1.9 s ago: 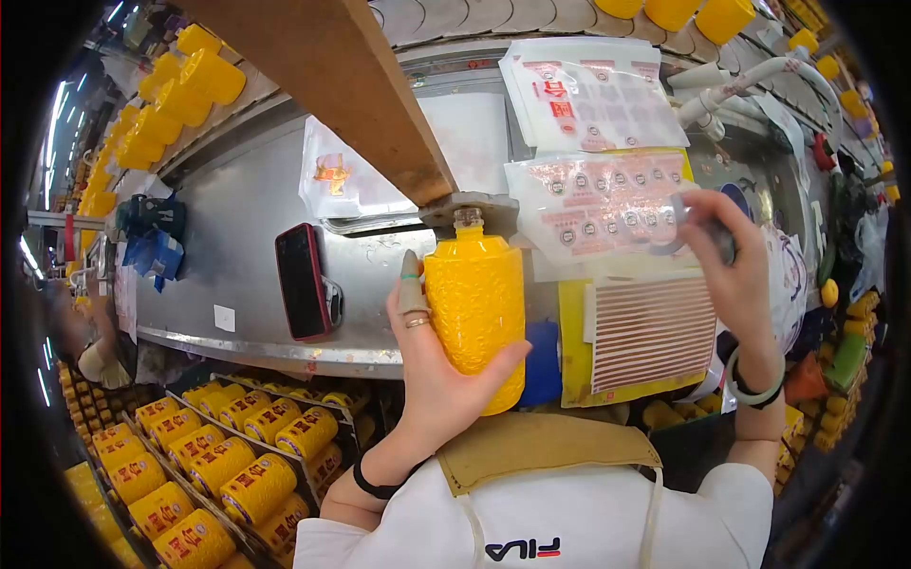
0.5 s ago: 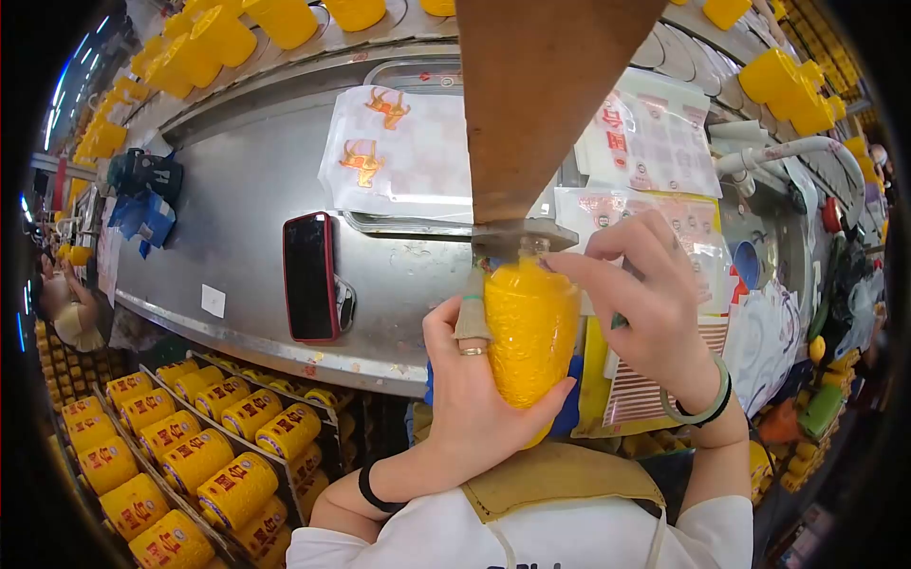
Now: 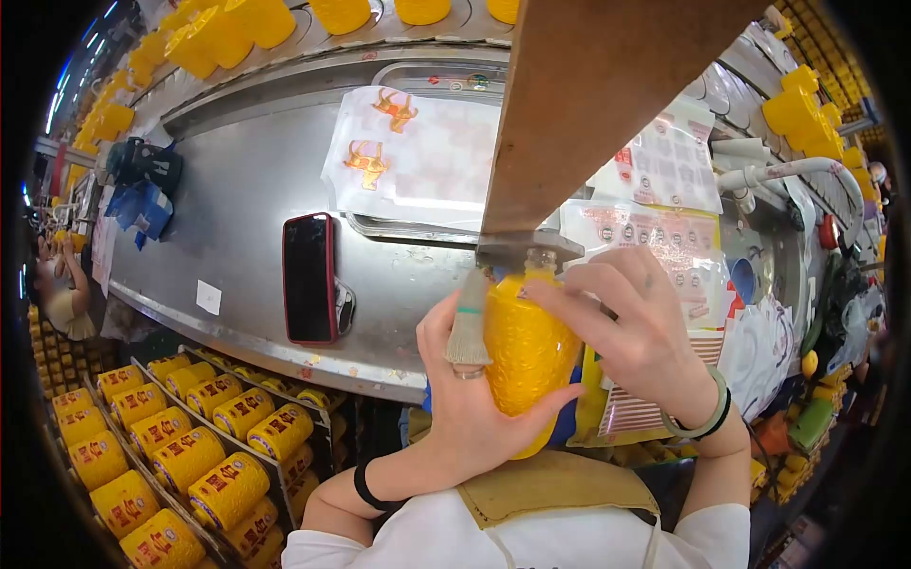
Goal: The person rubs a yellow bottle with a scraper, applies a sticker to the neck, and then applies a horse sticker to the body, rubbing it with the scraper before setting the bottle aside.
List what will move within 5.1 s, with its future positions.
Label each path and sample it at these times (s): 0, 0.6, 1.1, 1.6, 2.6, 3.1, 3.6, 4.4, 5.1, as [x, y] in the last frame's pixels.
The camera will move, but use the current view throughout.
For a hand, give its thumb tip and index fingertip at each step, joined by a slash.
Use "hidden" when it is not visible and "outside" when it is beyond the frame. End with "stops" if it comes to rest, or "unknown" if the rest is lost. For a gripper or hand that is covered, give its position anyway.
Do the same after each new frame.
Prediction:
yellow embossed bottle: [530, 349] [546, 350] [548, 354] [548, 356] [531, 362] [530, 364] [535, 363] [537, 363] [529, 362]
purple band sticker: [530, 290] [552, 294] [555, 297] [553, 296] [537, 291] [536, 296] [539, 295] stops
left hand: [565, 387]/[483, 288] [574, 375]/[540, 289] [560, 366]/[543, 301] [567, 379]/[556, 301] [546, 382]/[502, 283] [549, 366]/[513, 289] [559, 377]/[520, 292] [554, 373]/[529, 291] [542, 377]/[509, 286]
right hand: [575, 325]/[548, 288] [608, 327]/[575, 289] [607, 320]/[573, 296] [604, 318]/[570, 298] [610, 313]/[574, 289] [596, 321]/[560, 298] [606, 313]/[565, 294] [605, 314]/[565, 299] [629, 313]/[597, 294]

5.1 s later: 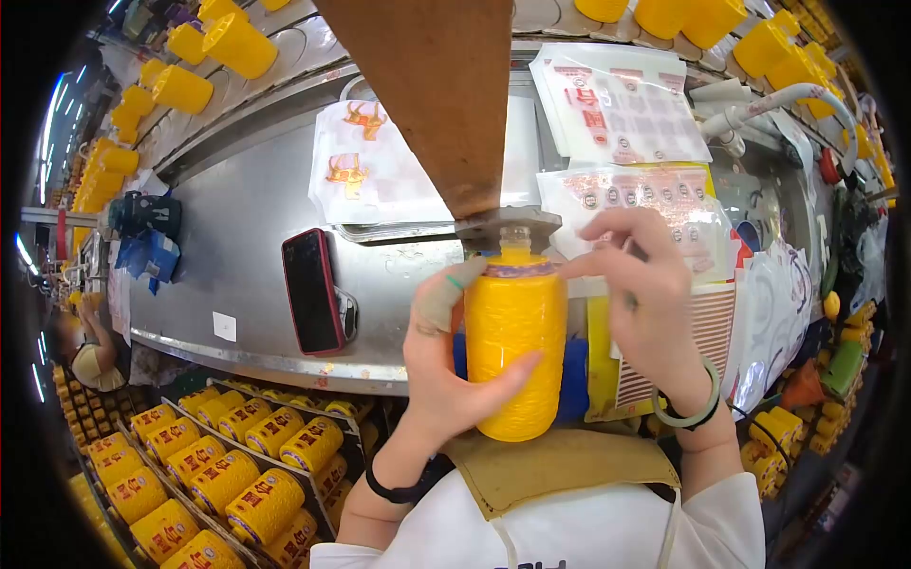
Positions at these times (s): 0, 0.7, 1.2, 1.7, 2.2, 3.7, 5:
dark green scraper: [629, 299] [607, 317] [608, 327] [609, 325] [610, 324] [629, 293] [551, 451]
left hand: [533, 352]/[482, 265] [522, 351]/[466, 259] [518, 349]/[482, 275] [518, 348]/[494, 278] [518, 348]/[497, 278] [439, 254]/[522, 246] [423, 272]/[501, 254]
right hand: [613, 275]/[571, 259] [582, 294]/[560, 264] [585, 299]/[547, 269] [585, 300]/[543, 269] [586, 301]/[541, 268] [601, 291]/[594, 241] [548, 413]/[526, 363]

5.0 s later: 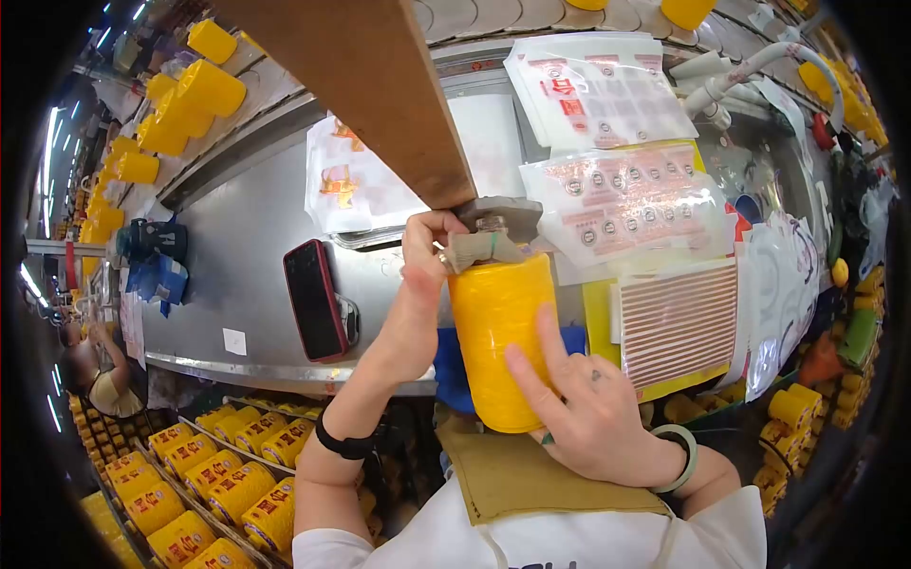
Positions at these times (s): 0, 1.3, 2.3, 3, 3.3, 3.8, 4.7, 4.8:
dark green scraper: [548, 438] [563, 386] [546, 438] [551, 436] [551, 443] [551, 441] [552, 438] [562, 412]
left hand: [399, 263]/[485, 245] [433, 263]/[486, 249] [454, 273]/[467, 227] [412, 264]/[461, 239] [410, 264]/[461, 240] [375, 261]/[465, 263] [472, 289]/[503, 251] [477, 289]/[504, 246]
right hand: [545, 401]/[514, 349] [521, 408]/[553, 291] [555, 393]/[529, 347] [550, 402]/[539, 336] [559, 399]/[546, 333] [532, 389]/[557, 297] [555, 413]/[546, 331] [545, 406]/[552, 320]

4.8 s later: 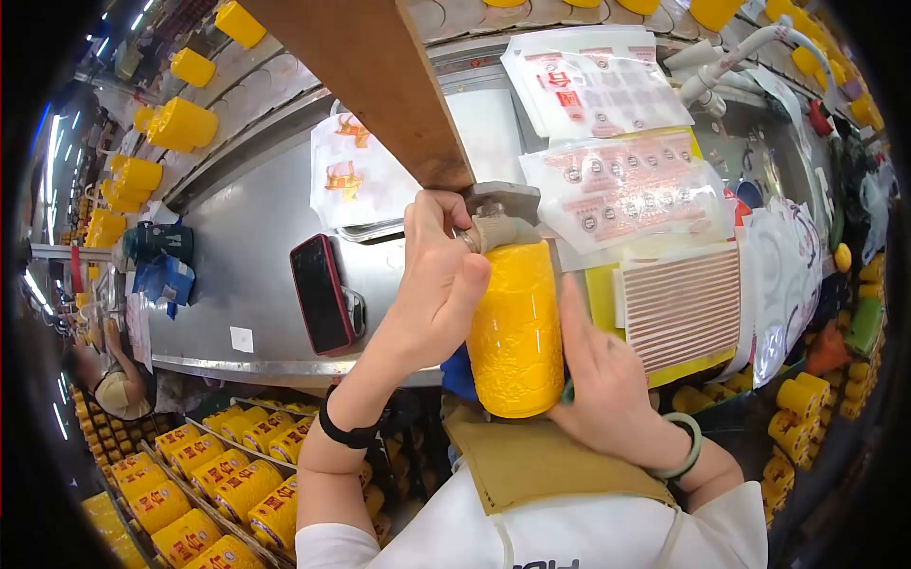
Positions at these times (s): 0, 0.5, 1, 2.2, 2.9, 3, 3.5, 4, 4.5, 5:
yellow embossed bottle: [514, 321] [513, 320] [514, 326] [512, 326] [508, 324] [505, 334] [506, 342] [506, 339] stops
dark green scraper: [568, 393] [691, 301] [756, 232] [730, 344] hidden hidden hidden hidden hidden [606, 395]
purple band sticker: [504, 237] [499, 237] [502, 238] [494, 220] [495, 214] [492, 224] stops
thin copper stripe sticker: hidden hidden hidden [708, 299] [514, 417] [522, 412] [525, 412] [515, 411] [528, 406] [534, 405]
left hand: [479, 262]/[506, 228] [472, 289]/[468, 225] [442, 403]/[422, 321] [518, 382]/[460, 328] [529, 387]/[456, 324] [536, 411]/[460, 331] [511, 413]/[462, 335] [496, 409]/[457, 335] [511, 408]/[458, 335] [509, 408]/[456, 334]
right hand: [552, 390]/[555, 299] [608, 366]/[608, 314] [723, 232]/[725, 222] [716, 311]/[708, 291] [564, 420]/[531, 418] [570, 415]/[536, 411] [575, 412]/[543, 414] [568, 410]/[540, 415] [574, 402]/[555, 397] [558, 408]/[566, 399]

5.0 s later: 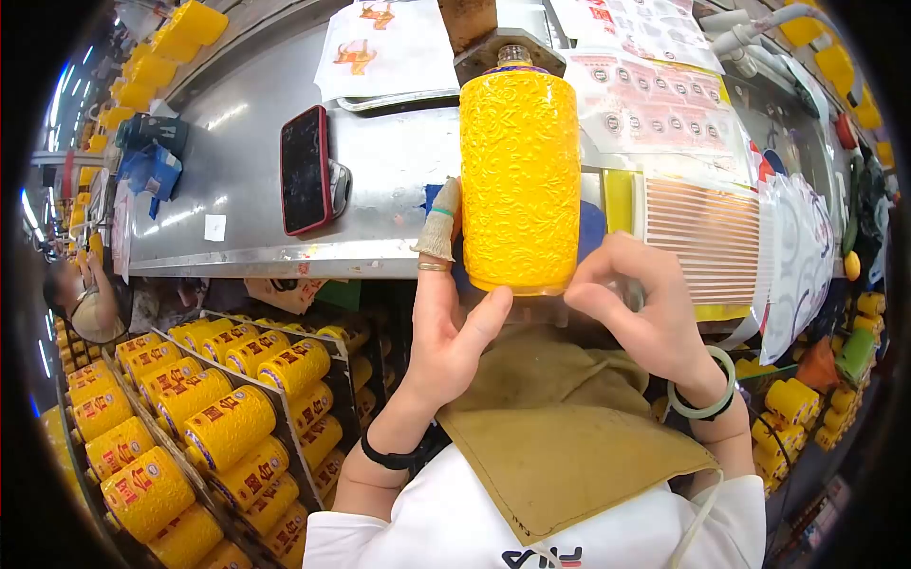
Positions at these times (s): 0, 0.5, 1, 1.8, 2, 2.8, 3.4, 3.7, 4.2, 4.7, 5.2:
dark green scraper: [631, 292] [629, 290] [628, 289] [628, 288] [630, 286] [652, 282] stops
thin copper stripe sticker: [538, 293] [536, 292] [527, 291] [543, 291] [545, 291] [554, 290] [555, 289] [556, 289] [558, 288] [556, 288] [550, 289]
right hand: [569, 300]/[579, 294] [571, 289]/[577, 286] [571, 289]/[574, 285] [572, 288]/[573, 285] [573, 288]/[576, 287] [595, 285]/[602, 283] [596, 283]/[607, 281] stops

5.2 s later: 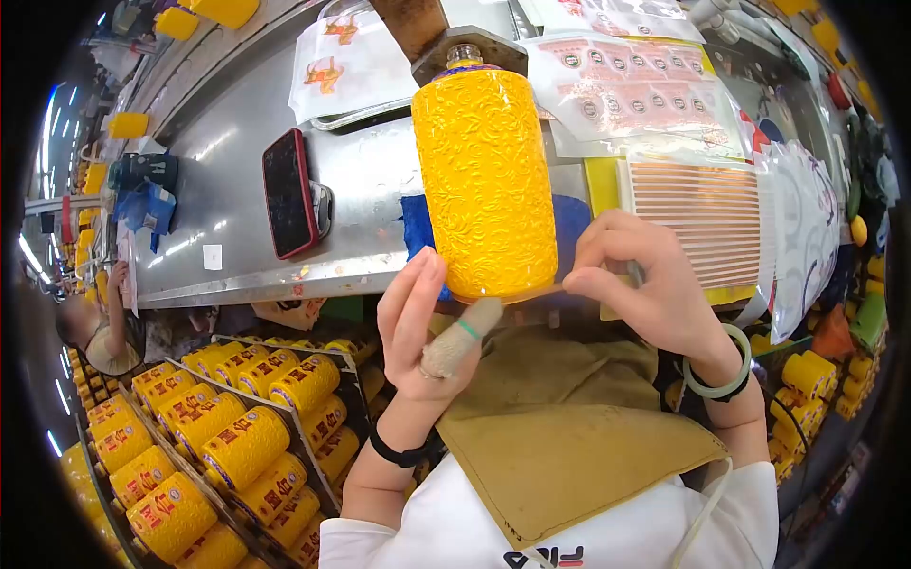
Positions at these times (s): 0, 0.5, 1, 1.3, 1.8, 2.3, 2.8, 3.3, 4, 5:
dark green scraper: [633, 272] [629, 275] [625, 276] [625, 275] [627, 273] [620, 278] [604, 270] [605, 273] [624, 270] [661, 276]
thin copper stripe sticker: [530, 294] [526, 296] [522, 297] [528, 296] [531, 294] [534, 292] [511, 298] [510, 298] [539, 292] [529, 294]
left hand: [478, 292]/[488, 291] [480, 295]/[463, 276] [483, 294]/[479, 289] [500, 294]/[509, 294] [497, 291]/[506, 287] [501, 297]/[497, 263] [469, 290]/[433, 253] [465, 288]/[427, 251] [504, 299]/[505, 263] [493, 290]/[513, 292]
right hand: [570, 283]/[585, 279] [565, 284]/[579, 284] [560, 287]/[575, 282] [564, 284]/[576, 282] [563, 283]/[579, 281] [558, 288]/[573, 283] [541, 279]/[559, 258] [540, 284]/[555, 261] [581, 242]/[562, 257] [732, 217]/[646, 201]

